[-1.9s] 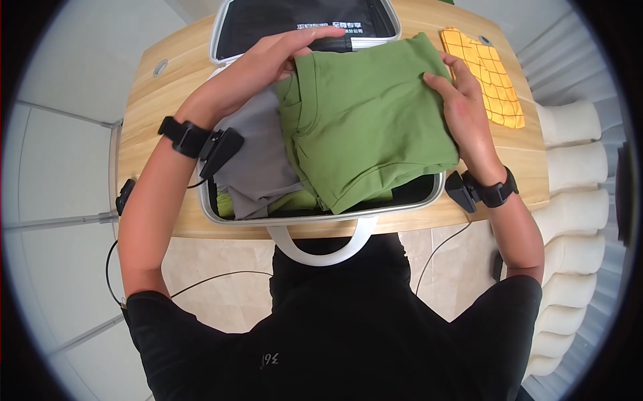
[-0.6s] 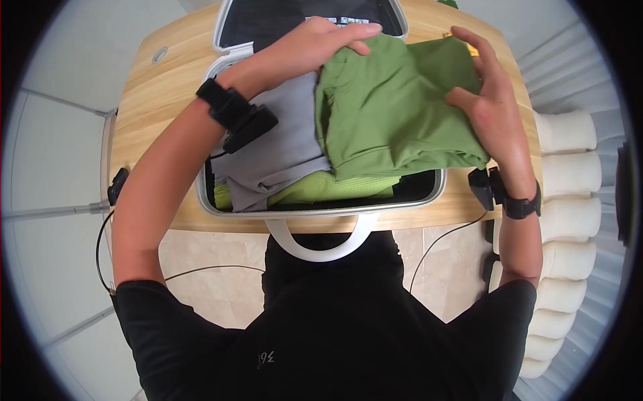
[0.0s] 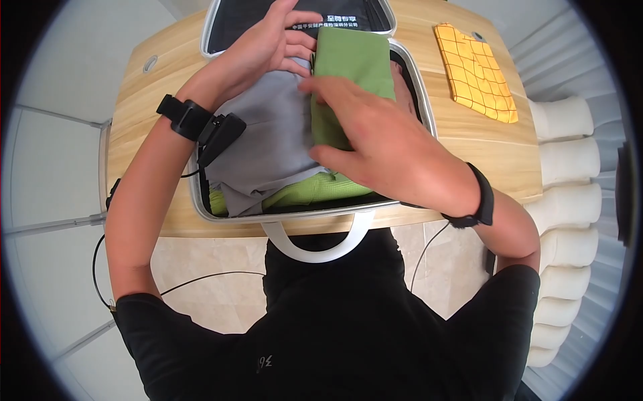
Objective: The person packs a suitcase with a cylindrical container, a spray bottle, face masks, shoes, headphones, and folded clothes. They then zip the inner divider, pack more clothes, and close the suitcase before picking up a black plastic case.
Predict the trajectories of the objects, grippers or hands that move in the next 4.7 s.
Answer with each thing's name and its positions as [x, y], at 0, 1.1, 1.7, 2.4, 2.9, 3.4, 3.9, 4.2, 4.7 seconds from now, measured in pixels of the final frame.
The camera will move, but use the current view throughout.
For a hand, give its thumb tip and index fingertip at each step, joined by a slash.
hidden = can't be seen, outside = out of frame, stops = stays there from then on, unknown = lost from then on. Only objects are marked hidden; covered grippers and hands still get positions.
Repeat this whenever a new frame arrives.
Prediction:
olive green folded T-shirt: [352, 75] [364, 109] [380, 86] [361, 92] [364, 97] [364, 109] [340, 54] stops
left hand: outside/[326, 25] [338, 135]/[330, 96] [366, 168]/[377, 128] [357, 156]/[363, 150] [364, 195]/[373, 154] [387, 243]/[395, 159] [372, 196]/[403, 124] [392, 177]/[424, 120] [404, 191]/[432, 114]
right hand: [325, 144]/[318, 91] [371, 60]/[387, 39] [376, 44]/[382, 26] [356, 48]/[365, 32] [362, 62]/[353, 35] [365, 118]/[352, 65] [399, 72]/[378, 47] [510, 49]/[507, 50] [495, 68]/[505, 73]

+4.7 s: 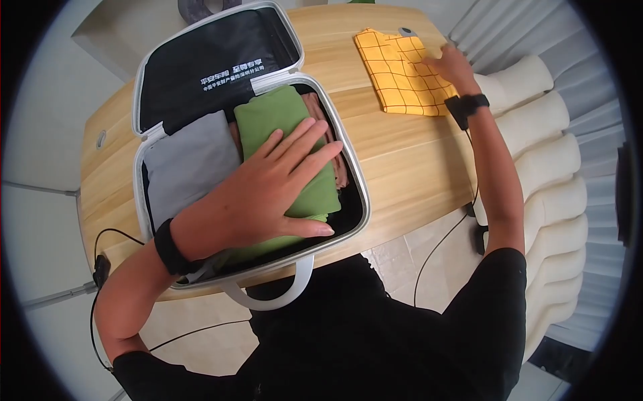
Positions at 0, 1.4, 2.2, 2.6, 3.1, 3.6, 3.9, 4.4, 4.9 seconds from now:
yellow checked garment: [404, 74] [411, 94] [245, 199] [253, 190] [259, 189] [254, 168] [250, 169] [242, 174] [242, 174]
left hand: [322, 231]/[335, 147] [370, 84]/[355, 11] [162, 133]/[170, 116] [207, 183]/[185, 169] [225, 164]/[187, 163] [216, 120]/[193, 111] [208, 148]/[199, 111] [248, 215]/[235, 140] [237, 216]/[219, 139]
right hand: [423, 61]/[436, 63] [443, 1]/[436, 0] [311, 83]/[308, 93] [316, 145]/[302, 99] [303, 145]/[320, 144] [316, 143]/[323, 142] [324, 135]/[325, 119] [303, 214]/[288, 116] [315, 217]/[289, 121]

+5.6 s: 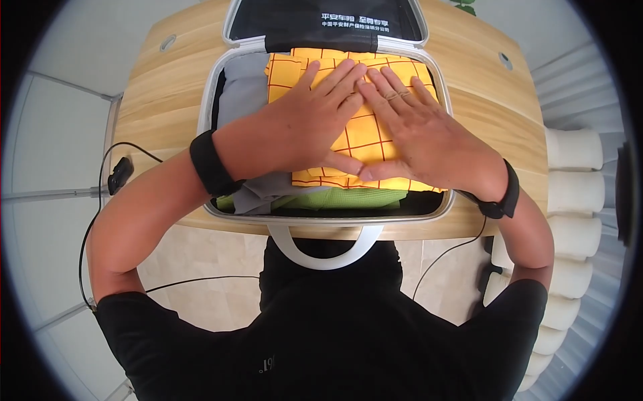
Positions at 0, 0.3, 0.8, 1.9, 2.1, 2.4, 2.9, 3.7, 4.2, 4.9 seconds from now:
white hard-shell suitcase: [328, 128] [328, 128] [328, 128] [330, 103] [340, 74] [337, 62] [321, 91] [316, 99] [304, 86] [272, 23]
left hand: [356, 170]/[364, 86] [318, 168]/[326, 83] [289, 144]/[300, 57] [231, 33]/[235, 5] [239, 4]/[257, 5] outside/[250, 10] outside [132, 21]/outside [94, 134]/[162, 84] [114, 92]/[153, 75]
right hand: [367, 176]/[372, 81] [392, 177]/[405, 85] [393, 161]/[414, 76] [438, 18]/[420, 10] [419, 11]/outside outside [415, 12]/[411, 9] [437, 4]/outside [486, 82]/[476, 65] outside

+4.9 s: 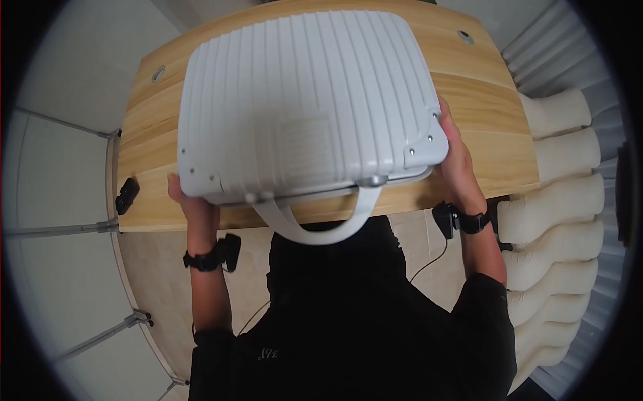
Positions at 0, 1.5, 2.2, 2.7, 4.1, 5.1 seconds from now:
white hard-shell suitcase: [311, 110] [304, 95] [254, 73] [258, 94] [287, 106] [343, 75]
left hand: [162, 168]/[191, 145] [350, 274]/[362, 220] [196, 243]/[160, 235] [173, 223]/[133, 213] [282, 263]/[237, 254] [327, 184]/[311, 167]
right hand: [444, 109]/[422, 88] [377, 13]/[360, 23] [406, 25]/[393, 29] [425, 62]/[407, 64] [376, 243]/[382, 244] [324, 172]/[325, 155]

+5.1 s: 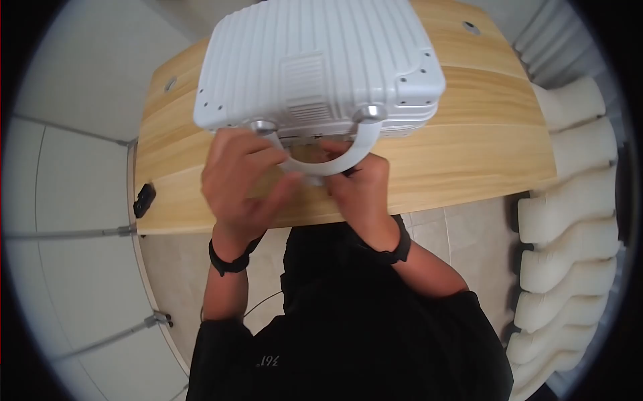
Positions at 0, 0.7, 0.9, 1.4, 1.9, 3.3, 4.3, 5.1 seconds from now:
white hard-shell suitcase: [320, 65] [311, 85] [314, 90] [313, 91] [319, 89] [291, 82] [307, 76] [330, 43]
left hand: [306, 170]/[287, 153] [318, 154]/[311, 139] [323, 151]/[320, 142] [333, 138]/[336, 136] [296, 151]/[291, 153] [230, 107]/[224, 114] [245, 57]/[244, 55] [204, 22]/[227, 21]
right hand: [319, 164]/[318, 147] [332, 163]/[320, 155] [348, 138]/[321, 151] [348, 131]/[323, 146] [356, 133]/[330, 149] [365, 155]/[380, 138] [358, 159]/[379, 142] [329, 106]/[334, 91]

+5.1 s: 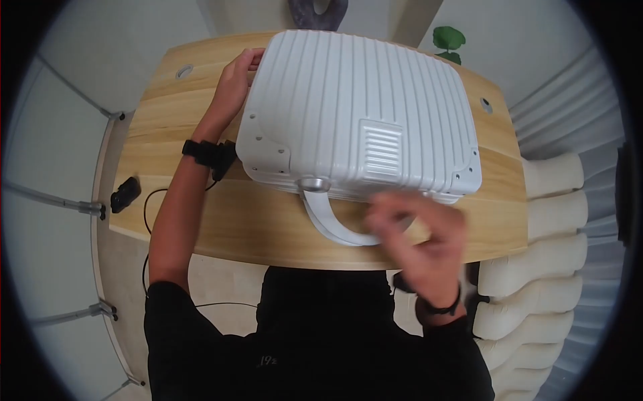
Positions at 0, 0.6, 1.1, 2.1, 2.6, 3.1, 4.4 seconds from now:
white hard-shell suitcase: [360, 115] [347, 121] [347, 120] [345, 121] [342, 120] [338, 124] [359, 84]
left hand: [251, 49]/[269, 53] [229, 60]/[263, 68] [229, 61]/[265, 68] [229, 72]/[272, 76] [227, 71]/[271, 75] [212, 77]/[262, 75] [206, 69]/[245, 71]
right hand: [377, 220]/[382, 207] [449, 96]/[425, 99] [455, 101]/[425, 101] [433, 122]/[427, 122] [430, 119]/[425, 121] [417, 230]/[428, 209] outside

